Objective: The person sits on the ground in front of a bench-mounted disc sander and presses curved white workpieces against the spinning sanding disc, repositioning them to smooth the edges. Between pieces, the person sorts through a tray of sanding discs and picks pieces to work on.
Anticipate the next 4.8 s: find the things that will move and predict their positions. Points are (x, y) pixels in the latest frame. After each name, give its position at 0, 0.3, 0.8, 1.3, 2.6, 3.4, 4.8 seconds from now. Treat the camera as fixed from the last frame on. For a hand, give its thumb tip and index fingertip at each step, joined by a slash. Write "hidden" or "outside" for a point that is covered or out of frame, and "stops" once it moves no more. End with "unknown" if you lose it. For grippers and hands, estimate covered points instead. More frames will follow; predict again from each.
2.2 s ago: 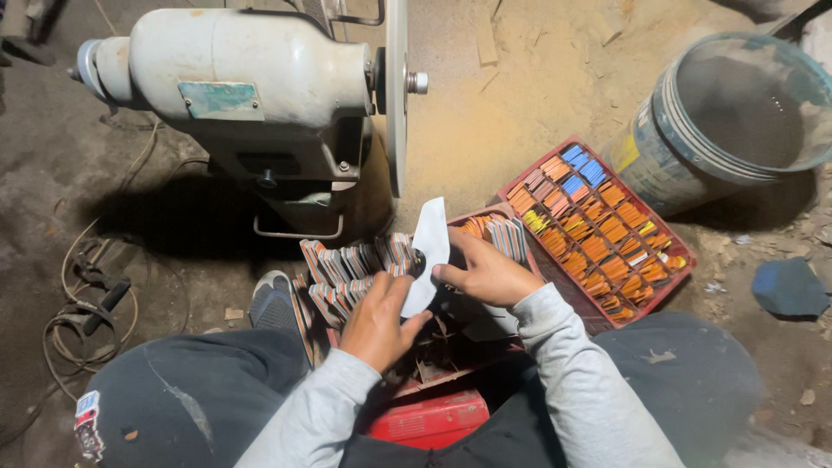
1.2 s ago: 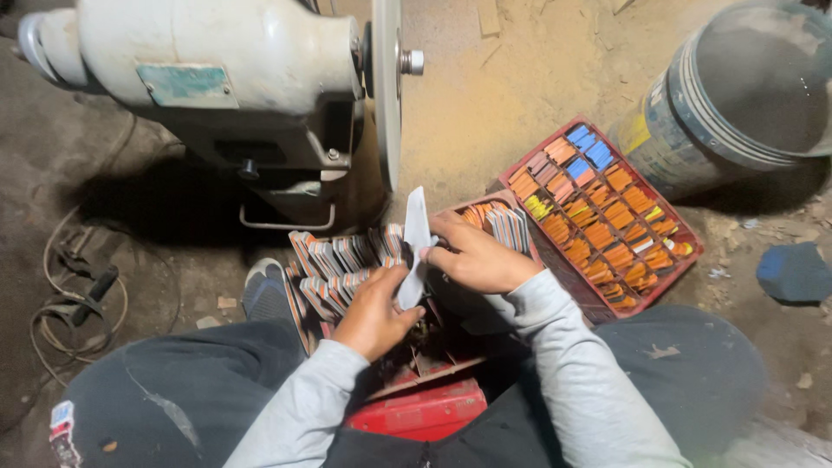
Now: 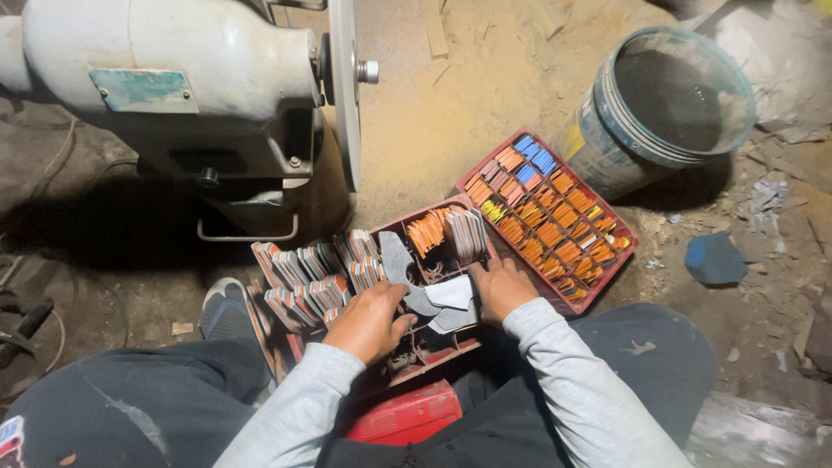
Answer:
white curved flat workpiece: (451, 291) (453, 302) (463, 311) (462, 314) (473, 321) (459, 313) (459, 313)
left hand: (410, 318)/(404, 294) (409, 320)/(403, 295) (408, 319)/(400, 295) (408, 322)/(402, 298) (443, 353)/(437, 322) (385, 310)/(365, 280) (383, 310)/(364, 281)
right hand: (487, 308)/(475, 270) (491, 295)/(476, 278) (490, 299)/(470, 282) (491, 310)/(478, 287) (496, 313)/(487, 278) (416, 302)/(420, 280) (402, 312)/(404, 284)

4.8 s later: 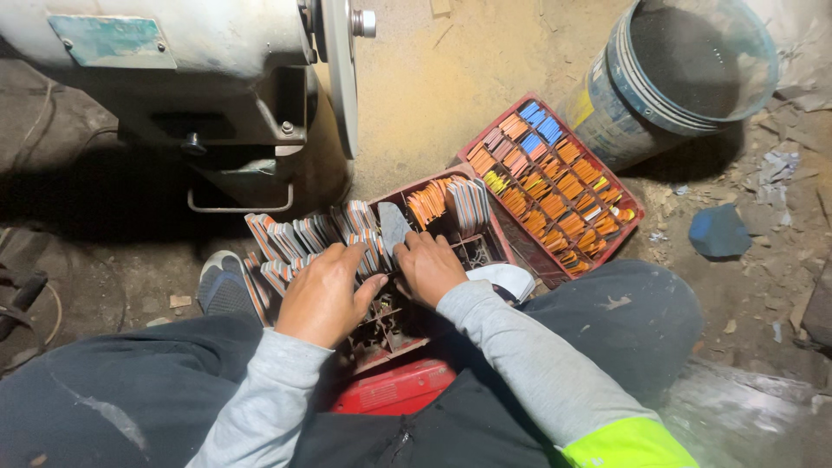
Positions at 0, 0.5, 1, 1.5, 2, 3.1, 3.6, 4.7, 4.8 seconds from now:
gray mottled curved flat workpiece: (393, 229) (393, 229) (393, 229) (393, 228) (401, 231) (379, 169) (358, 133) (357, 127) (356, 122)
left hand: (382, 281)/(362, 252) (373, 278)/(351, 247) (368, 277)/(346, 248) (366, 279)/(345, 250) (366, 273)/(347, 240) (390, 231)/(387, 211) (371, 191)/(369, 186) (370, 195)/(366, 194) (369, 188)/(365, 193)
right hand: (401, 283)/(403, 255) (451, 235)/(449, 232) (446, 221)/(451, 217) (412, 268)/(410, 263) (411, 264)/(418, 243) (389, 169)/(396, 135) (379, 157)/(361, 116) (379, 156)/(359, 107) (377, 151)/(358, 100)

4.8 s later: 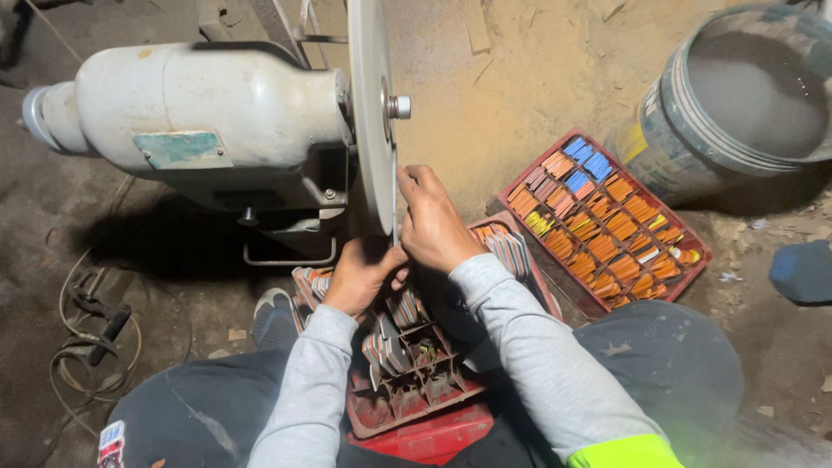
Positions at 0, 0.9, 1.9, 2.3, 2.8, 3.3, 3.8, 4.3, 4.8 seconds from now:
gray mottled curved flat workpiece: (394, 199) (406, 266) (395, 212) (394, 214) (379, 291) (403, 261) (394, 248) (427, 282) (411, 230)
left hand: (408, 249)/(405, 251) (401, 310)/(376, 280) (411, 265)/(410, 251) (406, 263)/(405, 261) (363, 331)/(348, 291) (414, 311)/(398, 279) (413, 311)/(416, 283) (456, 342)/(428, 313) (424, 280)/(416, 253)
right hand: (416, 212)/(398, 164) (436, 268)/(414, 251) (419, 224)/(399, 176) (414, 225)/(398, 179) (419, 306)/(385, 280) (426, 273)/(406, 231) (419, 267)/(397, 215) (455, 294)/(440, 248) (433, 222)/(419, 208)

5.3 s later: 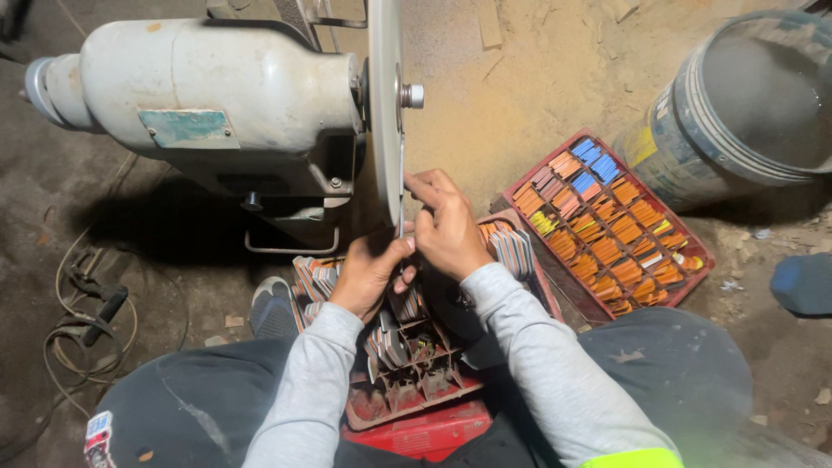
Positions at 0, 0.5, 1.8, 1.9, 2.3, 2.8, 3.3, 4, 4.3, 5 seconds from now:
gray mottled curved flat workpiece: (402, 191) (396, 273) (403, 232) (402, 249) (412, 248) (402, 197) (397, 261) (404, 189) (396, 259) (404, 265)
left hand: (413, 241)/(417, 229) (416, 316)/(389, 283) (414, 291)/(426, 275) (422, 311)/(424, 291) (429, 300)/(415, 269) (410, 249)/(411, 246) (409, 313)/(379, 278) (415, 248)/(418, 240) (407, 306)/(376, 270) (419, 319)/(397, 268)
right hand: (430, 213)/(405, 178) (432, 270)/(408, 261) (426, 246)/(405, 221) (429, 260)/(406, 244) (440, 238)/(429, 232) (422, 208)/(405, 184) (434, 264)/(427, 268) (428, 203)/(407, 179) (434, 261)/(430, 262) (422, 255)/(406, 240)

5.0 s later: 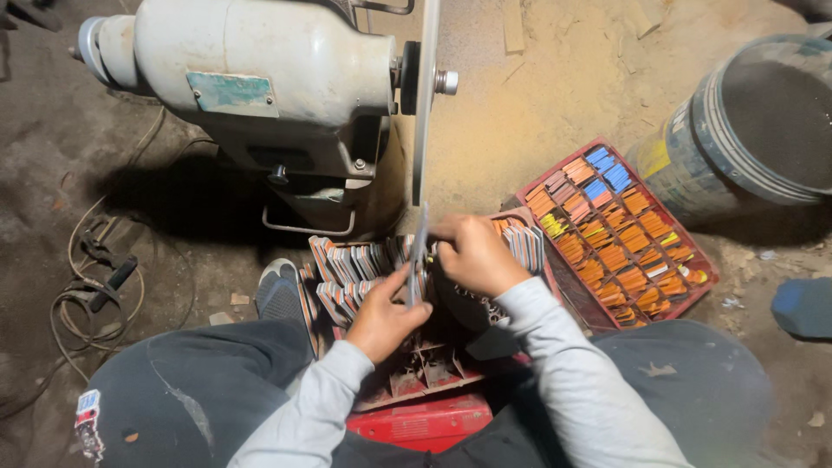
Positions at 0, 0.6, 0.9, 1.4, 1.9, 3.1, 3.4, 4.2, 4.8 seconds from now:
gray mottled curved flat workpiece: (419, 252) (442, 259) (455, 233) (424, 186) (414, 262) (416, 230) (398, 264) (424, 178) (425, 256)
left hand: (429, 306)/(411, 256) (430, 309)/(434, 292) (452, 292)/(440, 250) (428, 254)/(423, 223) (405, 314)/(401, 275) (415, 303)/(420, 266) (349, 306)/(362, 269) (428, 234)/(427, 223) (407, 318)/(394, 284)
right hand: (438, 243)/(423, 227) (456, 264)/(447, 250) (458, 217)/(464, 221) (442, 204)/(429, 166) (442, 270)/(417, 252) (428, 254)/(416, 207) (439, 288)/(414, 260) (441, 195)/(429, 145) (437, 303)/(430, 270)

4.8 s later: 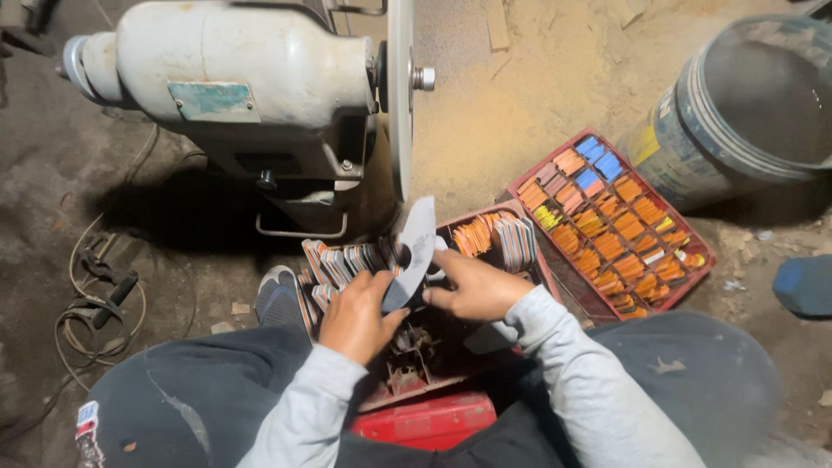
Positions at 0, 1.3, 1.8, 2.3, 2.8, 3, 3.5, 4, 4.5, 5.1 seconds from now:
gray mottled curved flat workpiece: (417, 252) (410, 188) (407, 241) (411, 185) (408, 250) (410, 241) (411, 202) (411, 241) (438, 257) (518, 321)
left hand: (403, 315)/(388, 282) (426, 240)/(422, 224) (423, 284)/(397, 256) (424, 237)/(422, 219) (419, 292)/(398, 258) (423, 286)/(400, 250) (427, 258)/(428, 231) (409, 286)/(380, 248) (414, 298)/(401, 248) (469, 356)/(462, 315)
right hand: (432, 298)/(423, 266) (439, 194)/(415, 167) (452, 240)/(428, 233) (435, 192)/(413, 169) (441, 251)/(438, 248) (444, 235)/(434, 227) (429, 207)/(415, 187) (458, 259)/(449, 251) (480, 243)/(459, 220) (555, 307)/(550, 299)

